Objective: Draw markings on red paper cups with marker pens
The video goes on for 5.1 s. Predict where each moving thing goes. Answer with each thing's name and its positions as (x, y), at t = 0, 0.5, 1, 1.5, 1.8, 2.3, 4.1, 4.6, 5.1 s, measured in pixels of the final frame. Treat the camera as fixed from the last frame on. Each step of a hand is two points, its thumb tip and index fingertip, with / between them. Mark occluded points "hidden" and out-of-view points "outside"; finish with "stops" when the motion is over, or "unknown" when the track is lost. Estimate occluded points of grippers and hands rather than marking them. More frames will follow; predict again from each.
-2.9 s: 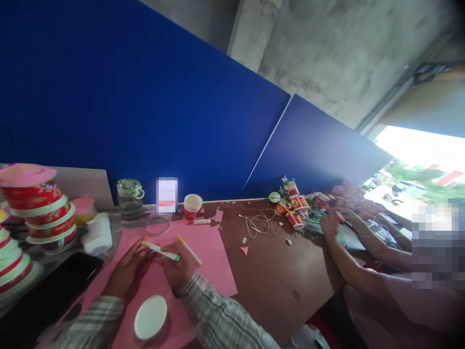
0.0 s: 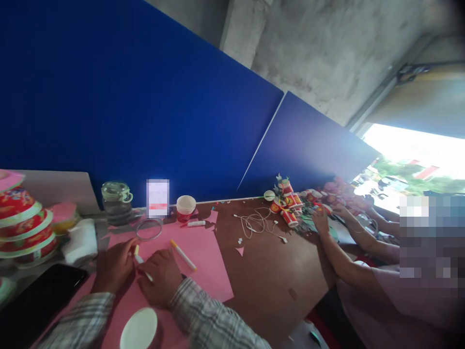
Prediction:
red paper cup: (139, 331) (139, 331) (139, 331) (139, 331) (139, 331) (139, 331) (134, 307) (137, 266) (135, 266)
white marker with green end: (143, 266) (137, 263) (143, 260) (143, 259) (148, 273) (148, 273) (148, 273) hidden hidden
white marker with yellow end: (183, 256) (183, 256) (183, 256) (183, 256) (177, 253) (166, 249) (161, 306) (167, 271) (162, 279)
left hand: (128, 256)/(136, 240) (123, 253)/(127, 244) (127, 254)/(132, 243) (129, 255)/(134, 244) (130, 253)/(135, 243) (146, 261)/(149, 243) (136, 319)/(131, 284) (128, 270)/(149, 256) (116, 265)/(147, 256)
right hand: (141, 279)/(138, 269) (142, 276)/(135, 273) (133, 294)/(139, 264) (132, 297)/(140, 264) (165, 252)/(167, 241) (171, 254)/(170, 247) (155, 306)/(156, 281) (155, 276)/(166, 257) (150, 284)/(160, 261)

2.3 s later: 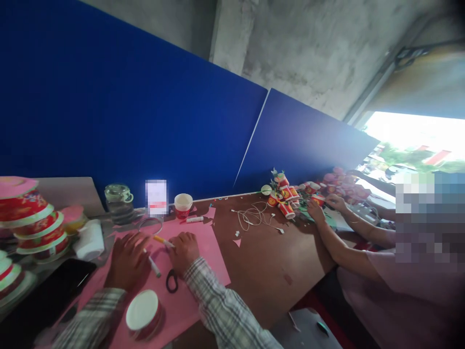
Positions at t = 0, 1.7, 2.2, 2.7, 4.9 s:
red paper cup: (143, 312) (138, 291) (139, 256) (137, 256) (138, 260)
white marker with yellow end: (166, 242) (160, 287) (166, 260) (163, 267) (161, 283)
left hand: (148, 253)/(150, 237) (141, 302)/(136, 274) (131, 261)/(152, 250) (121, 256)/(149, 250) (128, 258)/(138, 250)
right hand: (172, 247)/(170, 241) (156, 288)/(156, 268) (157, 265)/(165, 248) (153, 272)/(160, 252) (151, 276)/(150, 269)

